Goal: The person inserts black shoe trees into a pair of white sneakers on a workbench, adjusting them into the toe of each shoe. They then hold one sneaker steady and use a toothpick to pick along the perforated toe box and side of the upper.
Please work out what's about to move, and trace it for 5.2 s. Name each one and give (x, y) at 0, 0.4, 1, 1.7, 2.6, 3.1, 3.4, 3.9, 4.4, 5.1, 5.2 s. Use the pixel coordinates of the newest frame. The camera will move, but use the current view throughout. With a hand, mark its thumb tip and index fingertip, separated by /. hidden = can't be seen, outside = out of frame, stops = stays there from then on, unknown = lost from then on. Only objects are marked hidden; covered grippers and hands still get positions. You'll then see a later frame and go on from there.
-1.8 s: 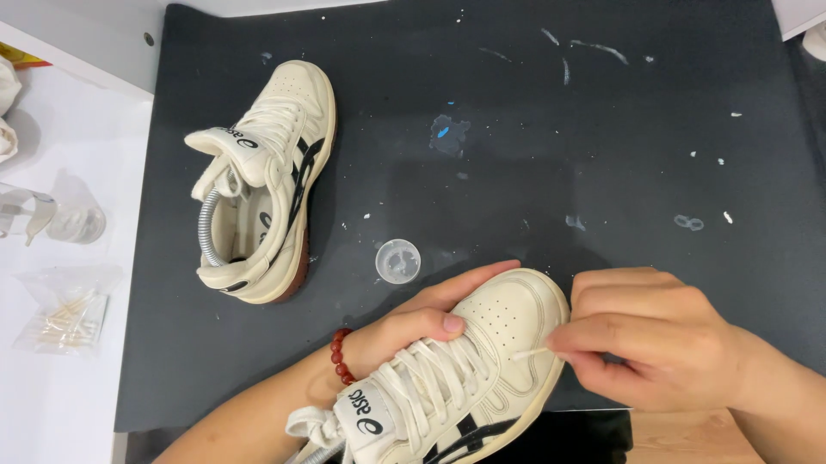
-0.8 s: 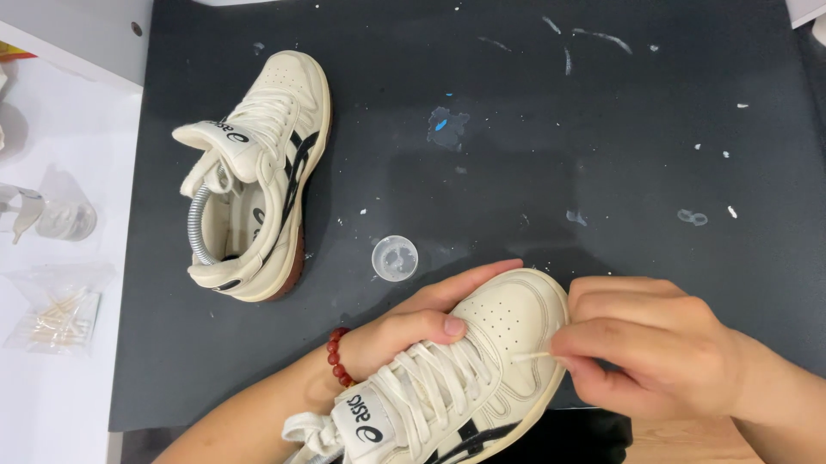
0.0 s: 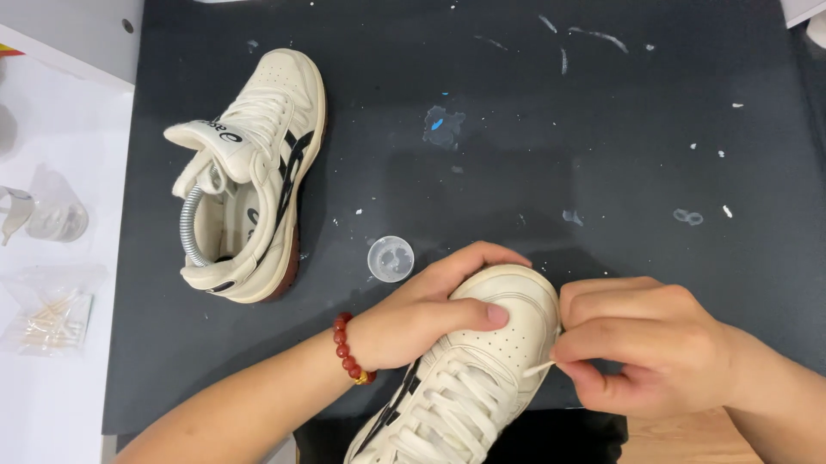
white Asics sneaker with black stripes: (452, 397) (461, 378) (469, 367) (465, 363) (441, 373) (447, 380) stops
wooden cotton swab: (543, 366) (550, 345) (558, 343) (556, 343) (526, 315) (530, 309) (528, 351) (537, 348) (535, 334) (532, 330) (539, 338)
left hand: (503, 315)/(526, 265) (501, 263)/(534, 252) (500, 262)/(529, 250) (490, 258)/(521, 248) (470, 245)/(514, 251) (474, 253)/(514, 255) (464, 243)/(507, 245) (461, 242)/(505, 241) (460, 239)/(505, 241) (467, 245)/(510, 245) (467, 246)/(509, 246)
right hand: (563, 356)/(563, 355) (578, 339)/(574, 332) (584, 356)/(575, 334) (574, 341)/(577, 326) (550, 345)/(547, 319) (555, 317)/(550, 306) (552, 343)/(550, 336) (565, 351)/(556, 343) (555, 336)/(551, 322) (554, 333)/(552, 323) (559, 340)/(553, 328)

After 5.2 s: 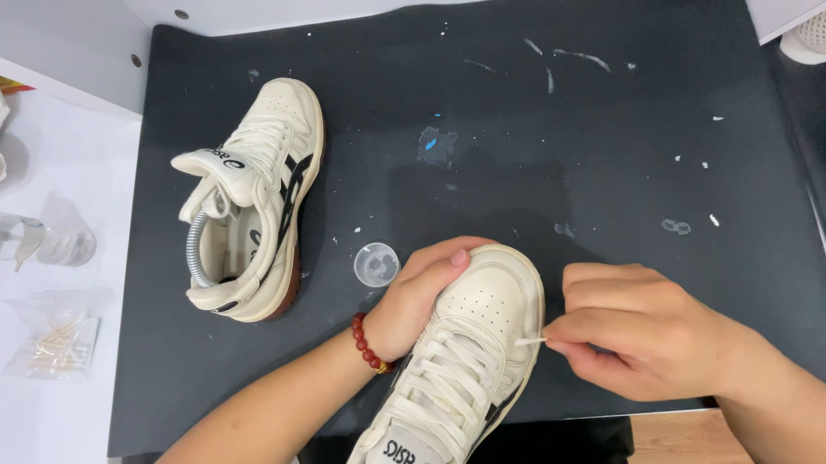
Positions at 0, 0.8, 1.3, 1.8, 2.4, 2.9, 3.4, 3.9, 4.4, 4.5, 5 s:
white Asics sneaker with black stripes: (448, 379) (457, 386) (486, 381) (477, 399) (489, 398) (492, 403) (495, 397) (497, 395) (502, 395) stops
wooden cotton swab: (536, 340) (532, 299) (544, 275) (516, 300) (504, 362) (512, 364) (518, 356) (519, 352) (535, 337) (522, 346) (524, 348)
left hand: (464, 252)/(506, 251) (478, 258)/(516, 260) (455, 251)/(487, 232) (438, 274)/(485, 235) (449, 298)/(503, 240) (460, 306)/(507, 244) (464, 299)/(505, 240) (469, 302)/(506, 243) (476, 302)/(507, 243) stops
right hand: (555, 342)/(549, 330) (548, 318)/(544, 305) (566, 279)/(560, 257) (545, 306)/(547, 295) (539, 371)/(525, 345) (560, 396)/(540, 355) (556, 395)/(541, 353) (548, 356)/(537, 333) (551, 343)/(557, 327) (548, 341)/(556, 329) (544, 356)/(551, 331)

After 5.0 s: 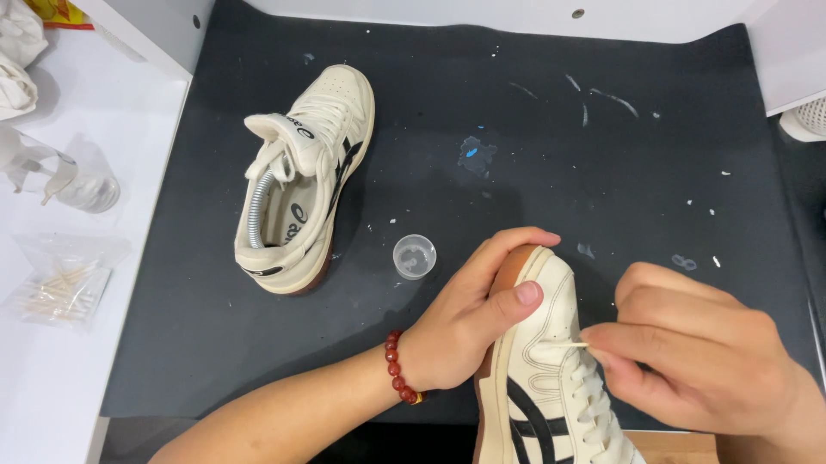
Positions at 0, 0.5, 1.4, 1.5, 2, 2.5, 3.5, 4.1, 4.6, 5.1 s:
white Asics sneaker with black stripes: (550, 385) (548, 386) (549, 386) (550, 386) (554, 384) (554, 386) (549, 388) (545, 390) (541, 393) (525, 396)
wooden cotton swab: (569, 344) (577, 352) (574, 340) (562, 354) (569, 354) (563, 353) (579, 317) (567, 335) (573, 313) (573, 304)
left hand: (537, 289)/(555, 246) (533, 288)/(554, 245) (533, 291)/(555, 247) (533, 291)/(556, 246) (534, 290)/(552, 243) (532, 285)/(548, 244) (495, 258)/(549, 243) (497, 260)/(547, 243) (496, 262)/(547, 243) (488, 257)/(540, 248)
right hand: (587, 354)/(600, 330) (599, 350)/(606, 330) (607, 348)/(598, 325) (595, 360)/(590, 330) (593, 369)/(593, 342) (594, 361)/(592, 334) (605, 329)/(601, 308) (598, 332)/(596, 311) (603, 321)/(604, 299) (594, 305)/(605, 293)

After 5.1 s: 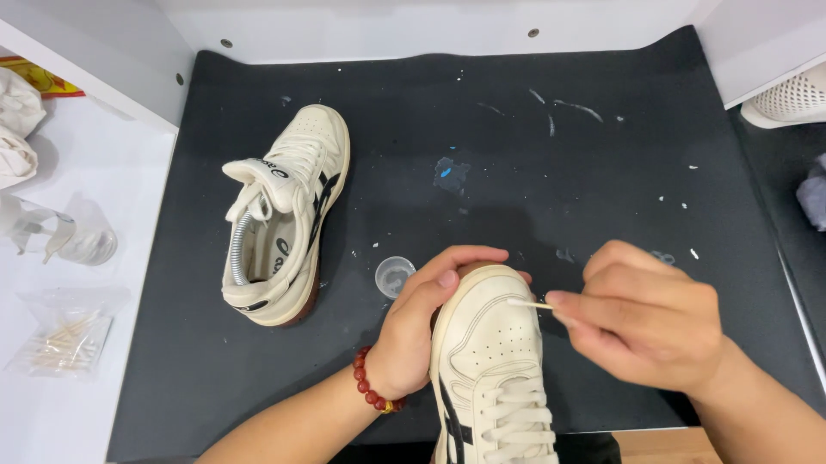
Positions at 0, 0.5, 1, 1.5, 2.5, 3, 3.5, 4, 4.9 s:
white Asics sneaker with black stripes: (498, 397) (493, 401) (492, 401) (491, 403) (496, 407) (482, 408) (481, 407) (477, 406) (470, 412)
wooden cotton swab: (536, 304) (535, 317) (529, 320) (528, 326) (524, 312) (530, 343) (519, 347) (522, 351) (524, 360)
left hand: (451, 267)/(505, 255) (456, 266)/(507, 260) (454, 266)/(504, 261) (455, 268)/(503, 262) (462, 275)/(504, 266) (455, 271)/(503, 266) (454, 265)/(501, 268) (446, 264)/(494, 267) (420, 268)/(477, 271)
right hand: (556, 304)/(562, 291) (559, 333)/(554, 315) (554, 344)/(542, 323) (551, 348)/(536, 325) (551, 319)/(549, 300) (552, 335)/(550, 323) (540, 340)/(534, 320) (543, 347)/(553, 341) (555, 374)/(545, 359)

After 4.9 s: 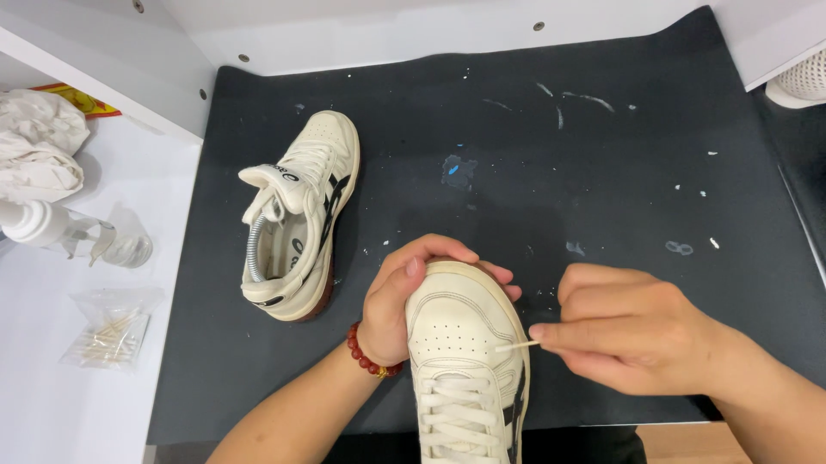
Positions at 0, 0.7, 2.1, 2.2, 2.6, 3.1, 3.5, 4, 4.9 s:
wooden cotton swab: (520, 344) (525, 361) (536, 342) (530, 347) (526, 349) (521, 349) (539, 341) (528, 357) (513, 314)
left hand: (416, 257)/(473, 259) (422, 266)/(475, 264) (422, 269)/(478, 264) (423, 268)/(479, 263) (428, 269)/(481, 265) (432, 269)/(485, 265) (435, 271)/(487, 267) stops
right hand: (551, 357)/(539, 342) (551, 360)/(543, 346) (563, 348)/(553, 337) (559, 343)/(551, 335) (549, 355)/(553, 348) (549, 345)/(551, 343) (562, 342)/(564, 343) (548, 361)/(548, 357) (537, 319)/(533, 315)

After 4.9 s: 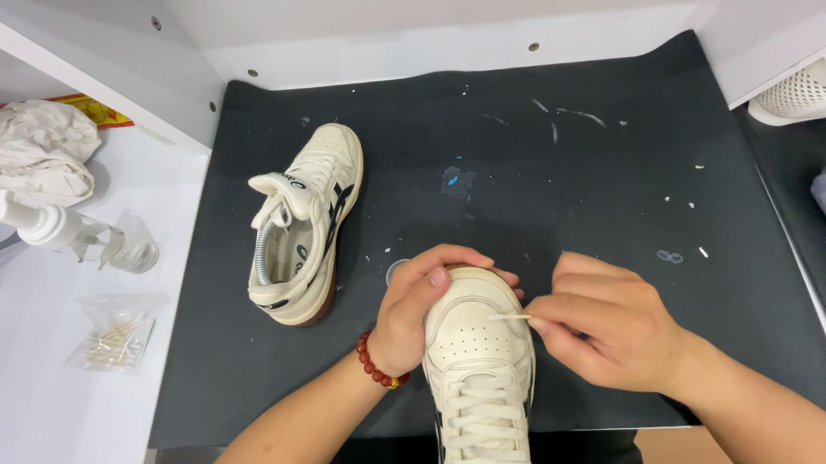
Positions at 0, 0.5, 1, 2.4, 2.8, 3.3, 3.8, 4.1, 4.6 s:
white Asics sneaker with black stripes: (480, 396) (484, 393) (487, 392) (492, 387) (495, 384) (516, 382) stops
wooden cotton swab: (514, 316) (517, 306) (513, 299) (492, 321) (491, 323) (512, 332) (523, 345) stops
left hand: (443, 268)/(493, 267) (451, 265)/(492, 262) (455, 265)/(492, 262) (446, 255)/(490, 258) (445, 256)/(488, 259) (466, 254)/(487, 254) stops
right hand: (537, 321)/(533, 316) (535, 319)/(530, 309) (532, 315)/(529, 299) (523, 334)/(497, 313) (533, 326)/(507, 307) (541, 344)/(519, 321) (561, 357)/(537, 331) (564, 352)/(541, 327) (543, 351)/(544, 332)

